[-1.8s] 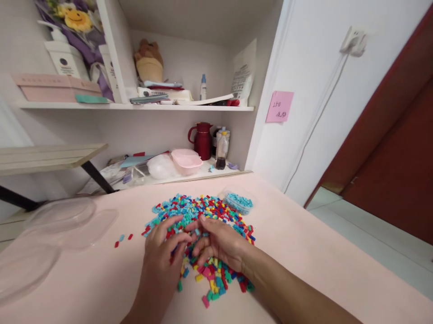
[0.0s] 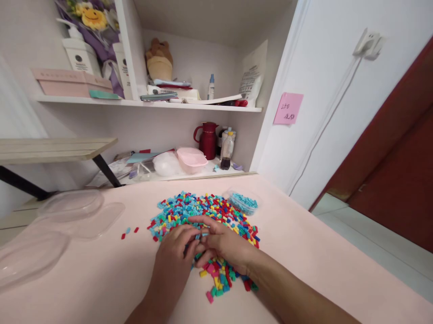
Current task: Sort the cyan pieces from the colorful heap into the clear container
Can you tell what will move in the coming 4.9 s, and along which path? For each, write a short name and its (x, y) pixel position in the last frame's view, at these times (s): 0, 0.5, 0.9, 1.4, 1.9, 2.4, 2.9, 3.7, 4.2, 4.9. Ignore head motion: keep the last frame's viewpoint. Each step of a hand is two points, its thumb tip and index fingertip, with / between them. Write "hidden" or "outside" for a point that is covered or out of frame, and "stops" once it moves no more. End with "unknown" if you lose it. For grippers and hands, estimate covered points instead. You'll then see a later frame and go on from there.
small cyan brick: (204, 236) (197, 234) (192, 232) (194, 230) (202, 238) (197, 235) (192, 230) (194, 231) (196, 232) (199, 253)
left hand: (193, 240)/(200, 235) (193, 236)/(197, 231) (191, 237)/(193, 231) (197, 234)/(191, 230) (199, 242)/(203, 234) (204, 243)/(204, 239) (193, 232)/(193, 232) (196, 236)/(196, 230) (197, 239)/(198, 229) (196, 237)/(198, 236)
right hand: (201, 245)/(189, 223) (200, 243)/(188, 218) (198, 240)/(191, 213) (200, 238)/(191, 217) (205, 245)/(190, 217) (205, 249)/(188, 223) (200, 235)/(192, 224) (198, 224)/(195, 219) (199, 225)/(201, 239) (198, 225)/(198, 246)

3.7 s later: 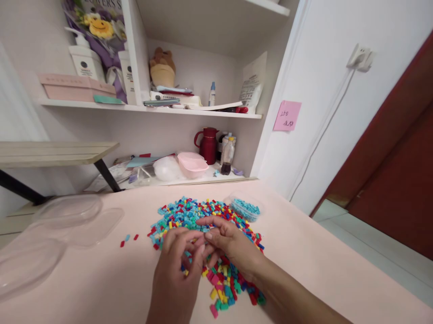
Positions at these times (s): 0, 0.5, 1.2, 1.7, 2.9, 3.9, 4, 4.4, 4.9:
small cyan brick: (199, 239) (201, 240) (204, 262) (193, 302) stops
left hand: (200, 244)/(201, 238) (201, 248)/(202, 237) (200, 245)/(202, 244) (181, 232)/(179, 230) (188, 233)/(192, 242) (201, 238)/(201, 258) (200, 236)/(202, 255) (178, 228)/(185, 227) (169, 234)/(175, 232)
right hand: (203, 231)/(199, 226) (204, 232)/(205, 247) (203, 233)/(202, 254) (203, 251)/(201, 255) (198, 245)/(197, 240) (202, 244)/(193, 240) (202, 242)/(194, 239) (234, 202)/(231, 199) (248, 198)/(244, 190)

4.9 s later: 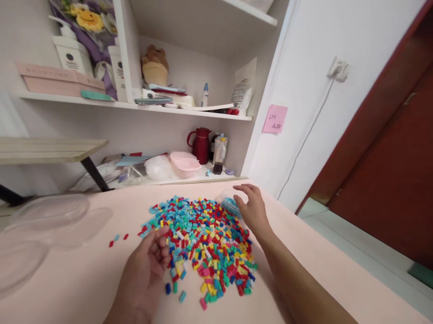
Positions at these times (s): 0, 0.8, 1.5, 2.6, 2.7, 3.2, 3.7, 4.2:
small cyan brick: (183, 296) (179, 300) (187, 241) (189, 235) stops
left hand: (159, 232)/(165, 231) (160, 236)/(165, 235) (174, 232)/(176, 234) (194, 238)/(192, 238) (195, 238)/(191, 234) (195, 244)/(187, 239) (193, 245)/(193, 232) (188, 241)/(188, 238)
right hand: (237, 196)/(234, 188) (181, 304)/(177, 296) (190, 239)/(189, 241) (193, 230)/(186, 233) (193, 228)/(188, 229) (193, 230)/(192, 241) (191, 238)/(190, 236) (193, 234)/(191, 237)

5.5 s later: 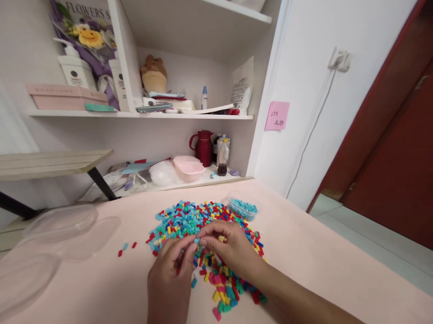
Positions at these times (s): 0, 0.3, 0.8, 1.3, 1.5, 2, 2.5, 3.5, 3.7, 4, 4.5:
left hand: (194, 245)/(195, 240) (191, 244)/(193, 240) (188, 244)/(188, 239) (180, 239)/(180, 237) (178, 238)/(177, 236) (168, 232)/(170, 230) (178, 246)/(184, 248) (185, 252)/(191, 250) (183, 249)/(189, 248) (181, 247)/(187, 246) (179, 247)/(190, 250)
right hand: (200, 240)/(197, 242) (201, 235)/(200, 237) (249, 193)/(247, 193) (248, 195)/(248, 202) (247, 195)/(245, 204) (238, 203)/(237, 192) (205, 244)/(195, 241) (210, 246)/(200, 247) (212, 248)/(205, 246) (211, 247)/(209, 246) (206, 250)/(202, 255)

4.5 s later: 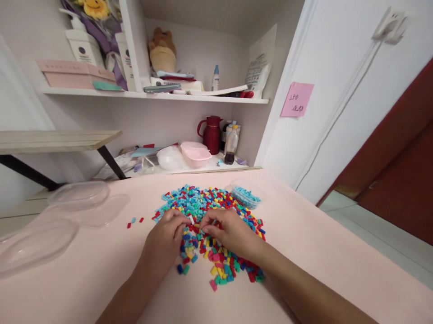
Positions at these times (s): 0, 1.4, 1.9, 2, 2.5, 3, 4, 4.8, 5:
small cyan brick: hidden (201, 229) (201, 231) (202, 232) (196, 220) hidden hidden hidden hidden
left hand: (182, 225)/(192, 228) (189, 229)/(194, 231) (196, 235)/(196, 236) (195, 234)/(195, 236) (188, 223)/(191, 224) (179, 217)/(180, 214) (186, 220)/(188, 220) (185, 219)/(185, 220) (182, 217)/(183, 216)
right hand: (207, 229)/(203, 233) (200, 225)/(202, 226) (197, 225)/(200, 228) (198, 224)/(198, 228) (202, 223)/(201, 217) (223, 202)/(220, 202) (206, 226)/(199, 226) (244, 187)/(239, 182) (252, 182)/(246, 178)

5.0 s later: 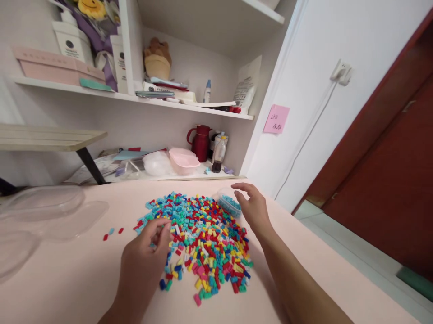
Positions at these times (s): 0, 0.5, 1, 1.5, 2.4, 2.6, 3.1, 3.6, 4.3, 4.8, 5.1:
small cyan brick: hidden hidden hidden (184, 252) (185, 232) (181, 230) (190, 221) hidden hidden hidden hidden
left hand: (169, 227)/(169, 226) (158, 222)/(158, 222) (163, 223)/(162, 224) (170, 225)/(170, 227) (183, 236)/(185, 226) (182, 232)/(182, 225) (176, 228)/(179, 224) (160, 220)/(161, 217) (166, 223)/(166, 221) (168, 225)/(169, 223) (184, 236)/(187, 230)
right hand: (238, 192)/(233, 187) (174, 272)/(167, 268) (179, 272)/(173, 263) (187, 256)/(181, 255) (186, 228)/(184, 237) (183, 238)/(180, 235) (194, 219)/(192, 226) (242, 192)/(240, 184) (198, 244)/(189, 241) (194, 244)/(193, 249) (193, 230)/(192, 230)

